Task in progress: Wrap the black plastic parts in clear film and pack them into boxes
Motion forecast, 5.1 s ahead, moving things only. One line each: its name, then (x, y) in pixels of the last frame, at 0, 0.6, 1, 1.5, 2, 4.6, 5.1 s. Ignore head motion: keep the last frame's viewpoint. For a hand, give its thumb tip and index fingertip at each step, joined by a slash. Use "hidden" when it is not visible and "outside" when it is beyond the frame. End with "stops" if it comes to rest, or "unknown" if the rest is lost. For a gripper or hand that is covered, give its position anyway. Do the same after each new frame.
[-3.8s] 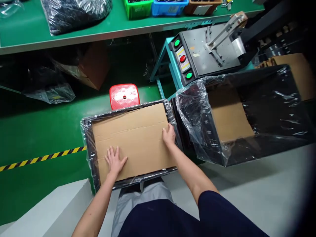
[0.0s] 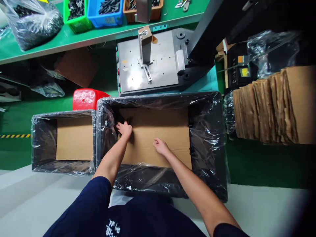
small bunch of black plastic rods: (121, 124) (133, 126) (133, 128) (129, 126) (132, 128) (128, 134) (128, 134)
left hand: (128, 126)/(126, 123) (133, 132)/(130, 127) (131, 136)/(133, 128) (130, 139)/(130, 133) (130, 147)/(126, 138) (83, 202)/(82, 203) (39, 200)/(39, 201)

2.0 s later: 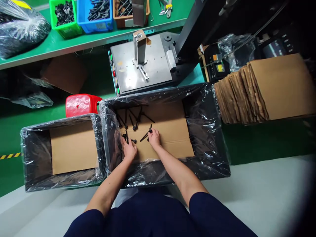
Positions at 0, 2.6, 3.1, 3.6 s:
small bunch of black plastic rods: (134, 126) (131, 132) (131, 132) hidden
left hand: (134, 146)/(129, 138) (90, 215)/(90, 216) (36, 226)/(35, 227) unknown

